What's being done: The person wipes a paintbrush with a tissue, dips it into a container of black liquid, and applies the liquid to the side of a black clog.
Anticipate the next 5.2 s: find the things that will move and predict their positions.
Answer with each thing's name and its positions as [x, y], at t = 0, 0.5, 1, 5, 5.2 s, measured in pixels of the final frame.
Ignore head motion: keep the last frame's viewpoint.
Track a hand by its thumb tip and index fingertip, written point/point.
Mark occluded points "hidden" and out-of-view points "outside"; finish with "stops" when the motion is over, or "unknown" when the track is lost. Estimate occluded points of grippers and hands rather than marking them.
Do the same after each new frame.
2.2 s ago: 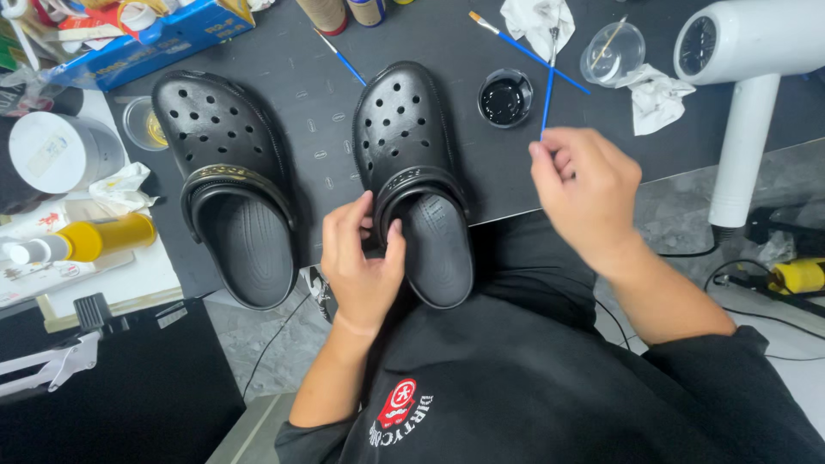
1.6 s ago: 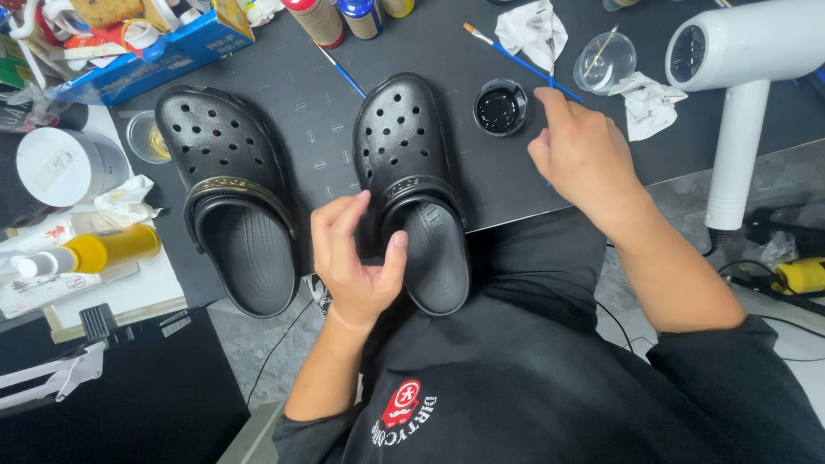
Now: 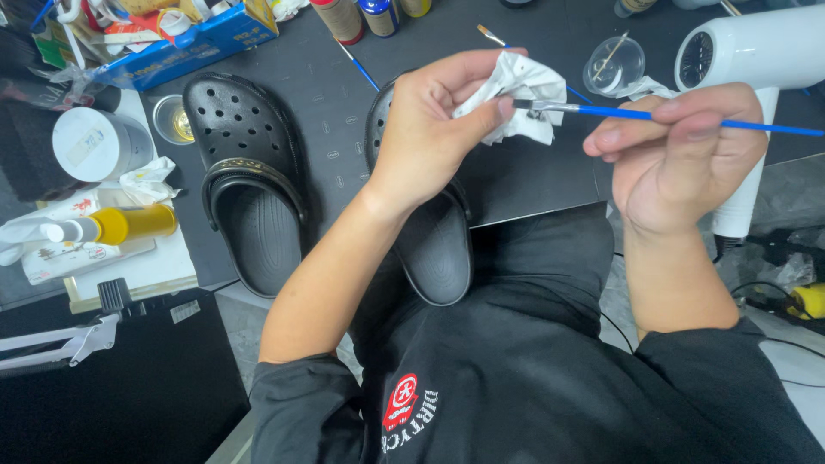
blue-handled paintbrush: [664, 117] [640, 152] [635, 128] hidden [546, 11]
crumpled white tissue with black stains: [522, 98] [482, 116] [484, 127] [436, 31] [436, 31]
left hand: [510, 101]/[522, 54] [468, 125]/[473, 74] [468, 137]/[476, 79] [480, 176]/[467, 134] [480, 196]/[461, 142]
right hand: [701, 128]/[665, 116] [647, 151]/[625, 136] [642, 99]/[606, 114] unknown

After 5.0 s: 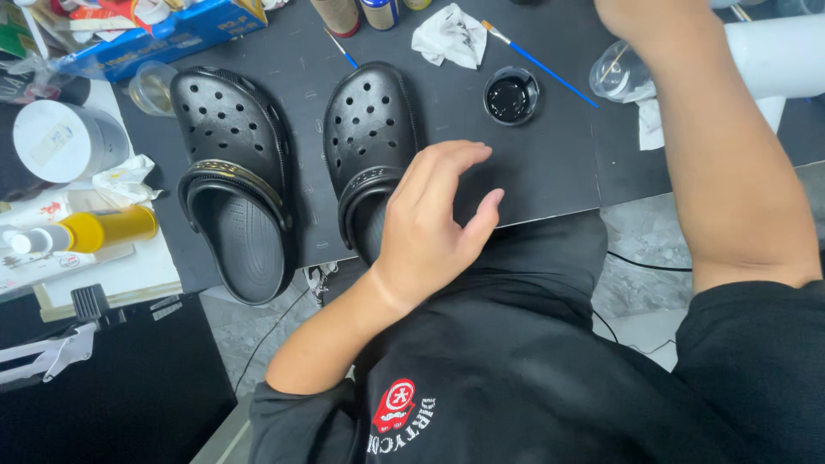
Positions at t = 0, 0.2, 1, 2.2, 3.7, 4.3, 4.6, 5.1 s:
blue-handled paintbrush: hidden [568, 11] [556, 77] [563, 72] [560, 81] [545, 97] [559, 81] [550, 87]
left hand: [495, 191]/[483, 148] [493, 210]/[474, 154] [478, 100]/[498, 65] [492, 129]/[515, 71] [483, 126]/[514, 75] [485, 127]/[516, 74] stops

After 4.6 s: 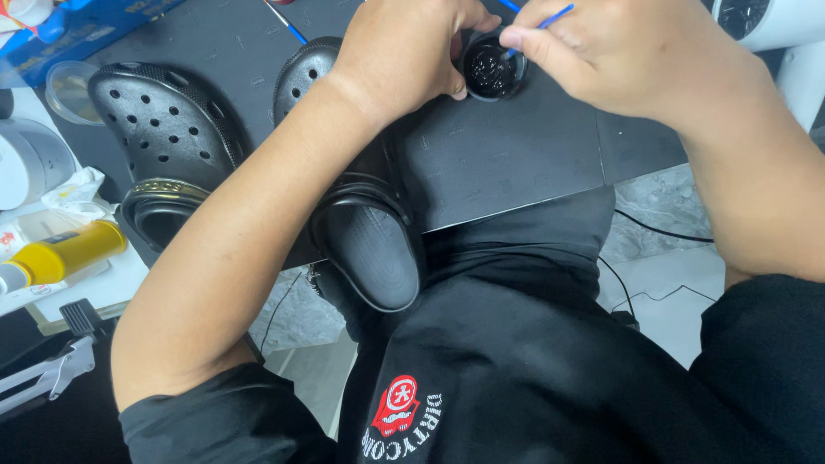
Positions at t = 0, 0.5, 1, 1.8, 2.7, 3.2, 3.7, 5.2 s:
blue-handled paintbrush: [534, 32] [523, 42] [518, 58] [513, 55] [524, 48] [529, 26] [527, 35] outside
left hand: [459, 93]/[488, 21] [462, 92]/[487, 18] [464, 95]/[490, 24] [460, 94]/[489, 21] [458, 91]/[487, 15] [460, 90]/[487, 20] [460, 91]/[492, 16] [359, 263]/[348, 232]
right hand: [508, 50]/[518, 44] [505, 60]/[517, 53] [504, 56]/[519, 55] [490, 73]/[507, 59] [501, 55]/[514, 49] [483, 48]/[504, 44] [465, 50]/[477, 45] outside/[494, 1]

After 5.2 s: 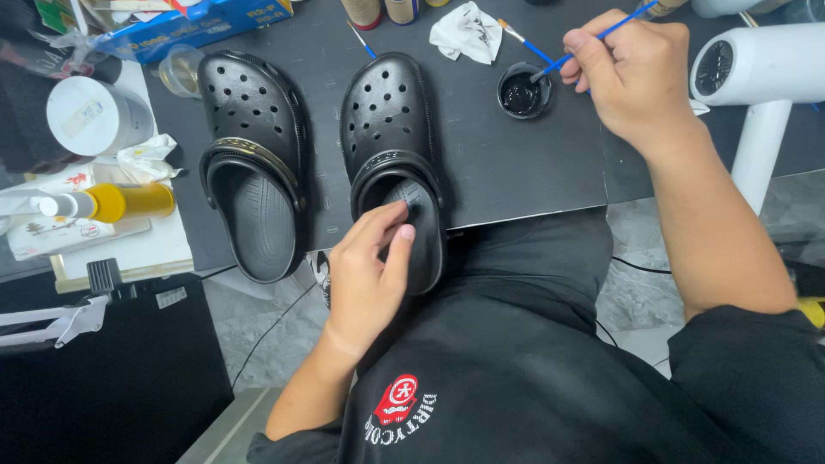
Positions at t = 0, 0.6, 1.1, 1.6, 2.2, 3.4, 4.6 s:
blue-handled paintbrush: [597, 39] [585, 56] [578, 64] [596, 67] [564, 194] [524, 228] [545, 202]
black clog: [393, 170] [388, 161] [380, 160] [375, 156] [392, 168] [395, 183] [407, 189]
left hand: [411, 227]/[404, 202] [412, 192]/[402, 158] [351, 205]/[384, 157] [348, 198]/[379, 152] [363, 213]/[402, 164] [362, 220]/[404, 168] [368, 240]/[417, 184]
right hand: [564, 20]/[557, 38] [562, 39]/[558, 56] [556, 44]/[553, 61] [590, 45]/[580, 58] [572, 188]/[552, 187] [517, 227]/[502, 230] [556, 210]/[537, 197]

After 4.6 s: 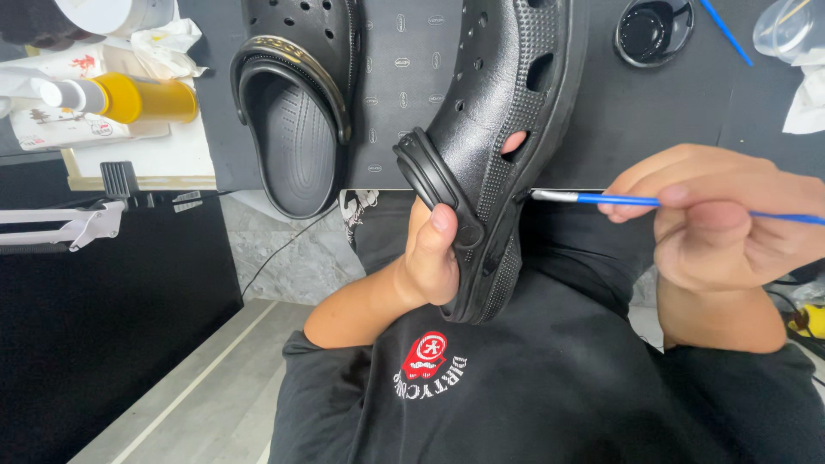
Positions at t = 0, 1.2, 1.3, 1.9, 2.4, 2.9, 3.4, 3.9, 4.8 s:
blue-handled paintbrush: [690, 206] [717, 225] [729, 202] [769, 173] [804, 134] [800, 153] [692, 265] [640, 328] [620, 368]
black clog: [491, 148] [499, 154] [501, 155] [501, 156] [503, 156] [498, 157] [489, 149] [487, 146] [476, 128]
left hand: [443, 208]/[502, 143] [446, 226]/[506, 191] [447, 228]/[510, 194] [446, 238]/[509, 200] [444, 240]/[505, 206] [438, 234]/[501, 210] [431, 218]/[502, 195] [429, 217]/[498, 189] [425, 185]/[500, 192]
right hand: [714, 224]/[671, 194] [757, 232]/[705, 196] [757, 216]/[706, 183] [820, 190]/[751, 159] outside/[779, 135] outside/[784, 136] [644, 271]/[676, 241] [615, 337]/[638, 287] [567, 379]/[592, 333]

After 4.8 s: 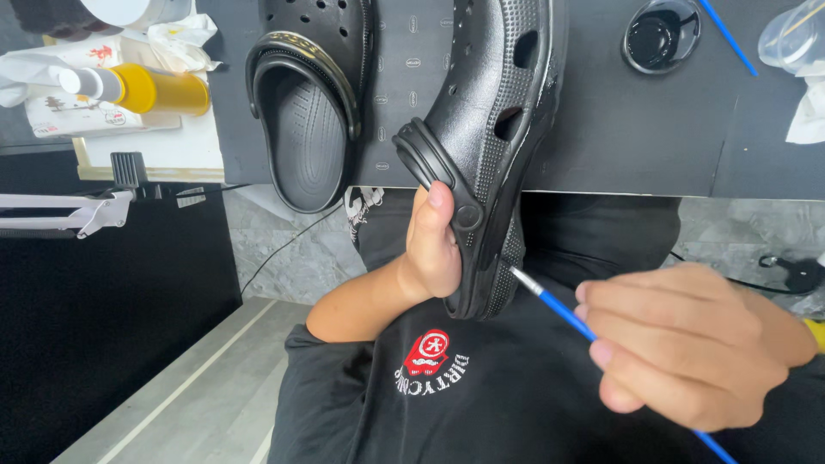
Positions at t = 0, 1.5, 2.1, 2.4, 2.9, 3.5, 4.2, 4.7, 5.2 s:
blue-handled paintbrush: [625, 367] [602, 364] [587, 386] [598, 353] [597, 359] [573, 371] [639, 316] [666, 290] [607, 371]
black clog: [487, 131] [446, 106] [442, 99] [439, 81] [430, 63] [422, 50] [424, 51] [437, 56] [428, 58]
left hand: [436, 185]/[508, 196] [409, 157]/[476, 146] [400, 150]/[476, 146] [398, 130]/[464, 127] [391, 101]/[462, 98] [377, 88]/[444, 105] [375, 94]/[435, 65] [388, 99]/[462, 102] [383, 109]/[461, 108]
right hand: [572, 377]/[599, 333] [548, 359]/[574, 320] [543, 390]/[566, 347] [552, 352]/[579, 321] [540, 351]/[570, 318] [525, 351]/[555, 337] [585, 328]/[585, 280] [634, 314]/[610, 266] [565, 385]/[583, 336]

